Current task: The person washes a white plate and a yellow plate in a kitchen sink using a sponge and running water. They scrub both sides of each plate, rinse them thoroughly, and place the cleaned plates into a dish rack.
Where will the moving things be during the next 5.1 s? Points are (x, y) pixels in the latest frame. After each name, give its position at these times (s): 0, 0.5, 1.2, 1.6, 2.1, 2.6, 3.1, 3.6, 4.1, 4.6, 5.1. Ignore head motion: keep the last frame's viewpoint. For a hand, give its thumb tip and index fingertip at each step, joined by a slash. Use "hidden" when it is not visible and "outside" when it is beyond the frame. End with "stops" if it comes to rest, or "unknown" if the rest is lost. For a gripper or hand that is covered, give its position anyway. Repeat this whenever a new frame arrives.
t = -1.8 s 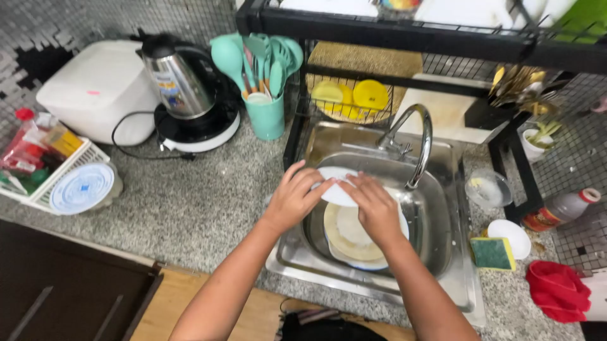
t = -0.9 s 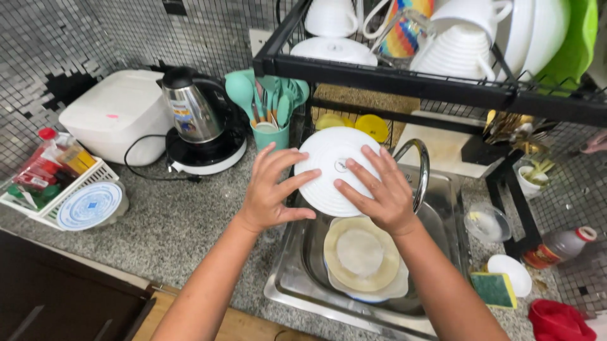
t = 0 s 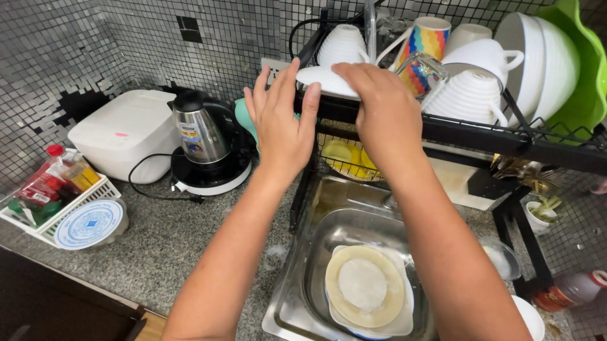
small white ribbed plate: (334, 81) (336, 63) (348, 77) (348, 84) (339, 88) (345, 84) (345, 84) hidden hidden hidden hidden
small white blue-rimmed plate: (362, 284) (362, 284) (362, 284) (362, 284) (362, 284) (362, 284) (362, 284) (362, 284) (359, 324) (356, 325) (386, 316)
left hand: (316, 90)/(296, 61) (303, 76)/(295, 52) (325, 83)/(325, 68) (324, 84)/(322, 79) (329, 89)/(324, 83) (333, 112)/(331, 80) (344, 236)/(353, 217) (368, 300)/(360, 276) (345, 322)/(340, 296) (342, 306)/(340, 303) (377, 300)/(378, 296)
right hand: (368, 99)/(339, 67) (368, 77)/(341, 49) (384, 86)/(348, 58) (383, 102)/(344, 64) (358, 86)/(351, 73) (343, 114)/(345, 87) (348, 256)/(342, 245) (392, 317)/(393, 297) outside/(388, 325) (381, 335)/(382, 325) (405, 328)/(401, 320)

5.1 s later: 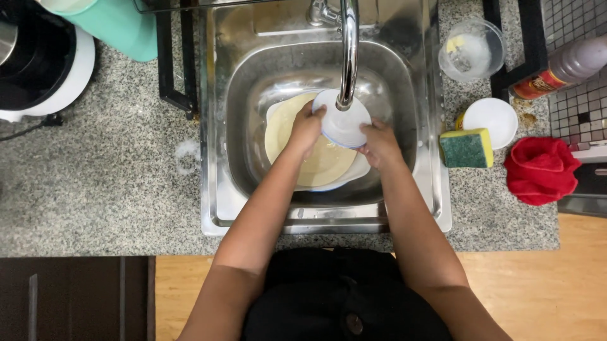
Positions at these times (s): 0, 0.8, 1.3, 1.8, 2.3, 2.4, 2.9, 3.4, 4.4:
small white blue-rimmed plate: (341, 118) (316, 122) (337, 121) (360, 130) (347, 127) (343, 117) (331, 120) (316, 122) (288, 116)
green and yellow sponge: (466, 149) (466, 149) (466, 149) (419, 135) (371, 120) (331, 129) (321, 102) (313, 108) (289, 137)
left hand: (324, 106)/(327, 102) (290, 116)/(298, 108) (311, 108)/(319, 113) (344, 129)/(345, 120) (324, 112)/(333, 113) (316, 108)/(324, 108) (299, 108)/(307, 111) (287, 111)/(294, 109) (252, 94)/(287, 101)
right hand: (361, 124)/(358, 118) (310, 113)/(309, 81) (349, 113)/(349, 101) (431, 125)/(465, 91) (363, 136)/(395, 94) (329, 139)/(349, 108) (328, 115)/(319, 87) (319, 117)/(314, 91) (303, 135)/(292, 110)

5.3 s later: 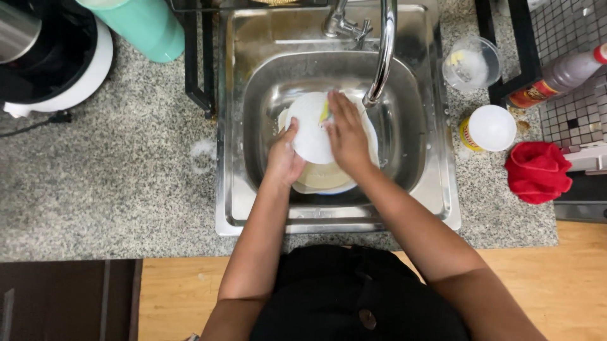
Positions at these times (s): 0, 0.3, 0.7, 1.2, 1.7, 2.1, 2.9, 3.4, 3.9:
small white blue-rimmed plate: (317, 128) (316, 128) (312, 140) (312, 131) (332, 155) (359, 162) (363, 151) (357, 134) (362, 147)
green and yellow sponge: (329, 114) (302, 142) (342, 124) (302, 140) (328, 136) (398, 136) (444, 134) (474, 134) (474, 134)
left hand: (293, 119)/(307, 114) (287, 125)/(300, 120) (285, 121)/(304, 120) (280, 125)/(295, 116) (304, 132)/(318, 129) (338, 133)/(351, 137) (338, 128)/(346, 127) (332, 124)/(342, 117) (337, 128)/(344, 123)
right hand: (327, 122)/(329, 92) (301, 159)/(291, 129) (328, 122)/(332, 107) (300, 148)/(301, 116) (321, 147)/(317, 119) (387, 140)/(392, 118) (432, 127)/(461, 105) (364, 123)/(374, 96) (344, 107)/(350, 111)

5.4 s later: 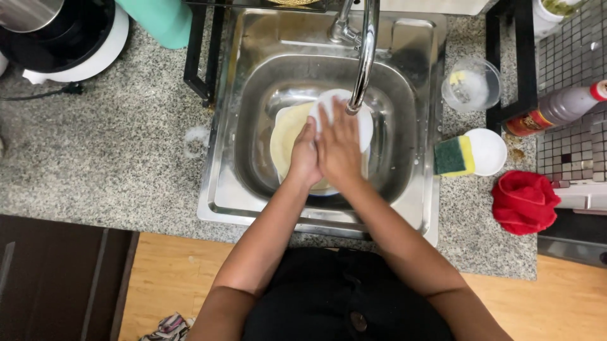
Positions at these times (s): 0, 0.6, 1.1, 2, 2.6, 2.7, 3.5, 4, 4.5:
small white blue-rimmed plate: (341, 123) (347, 135) (344, 128) (348, 138) (345, 122) (345, 123) (345, 122) (333, 117) (355, 127)
left hand: (309, 121)/(322, 115) (315, 127)/(331, 123) (319, 117)/(337, 112) (327, 122)/(339, 121) (315, 120)/(331, 115) (316, 119)/(334, 112) (324, 115)/(340, 114) (304, 113)/(319, 107) (325, 110)/(346, 109)
right hand: (318, 135)/(322, 104) (367, 90)/(365, 102) (338, 118)/(346, 93) (364, 94)/(359, 100) (338, 125)/(344, 108) (362, 112)/(375, 88) (344, 120)/(356, 95) (325, 137)/(328, 110) (375, 116)/(374, 111)

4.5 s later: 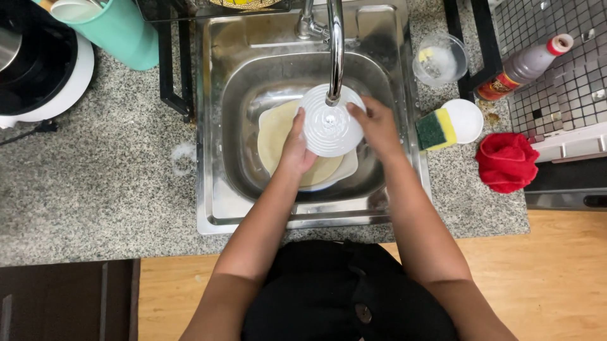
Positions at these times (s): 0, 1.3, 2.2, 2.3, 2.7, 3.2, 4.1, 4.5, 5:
small white blue-rimmed plate: (332, 120) (358, 119) (346, 138) (345, 140) (346, 138) (334, 138) (332, 128) (326, 123) (330, 136)
left hand: (300, 109)/(320, 105) (321, 95)/(340, 115) (317, 108)/(344, 120) (319, 112)/(343, 124) (323, 110)/(341, 116) (312, 112)/(329, 115) (309, 115)/(312, 106) (308, 114)/(312, 103) (314, 118)/(320, 116)
right hand: (350, 107)/(348, 101) (356, 125)/(359, 115) (376, 127)/(373, 120) (373, 130)/(366, 127) (370, 134)/(365, 130) (354, 130)/(347, 125) (353, 125)/(346, 118) (347, 127)/(341, 122) (350, 120)/(344, 117)

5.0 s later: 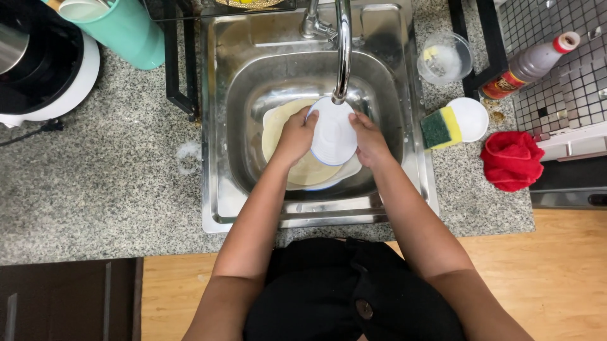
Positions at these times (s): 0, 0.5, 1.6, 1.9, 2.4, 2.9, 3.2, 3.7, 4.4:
small white blue-rimmed plate: (332, 131) (324, 120) (327, 122) (327, 111) (334, 117) (329, 118) (334, 111) (334, 108) (338, 104)
left hand: (316, 112)/(321, 110) (304, 111)/(305, 104) (309, 111)/(314, 107) (308, 111)/(312, 102) (315, 117)/(316, 107) (308, 115)/(315, 113) (314, 116)/(319, 111) (315, 112)/(313, 113) (315, 112)/(319, 107)
right hand: (352, 115)/(346, 112) (343, 126)/(334, 124) (350, 119)/(341, 120) (342, 124)/(334, 122) (355, 119)/(346, 121) (351, 118)/(344, 119) (348, 122)/(343, 121) (354, 115)/(347, 118) (352, 118)/(346, 113)

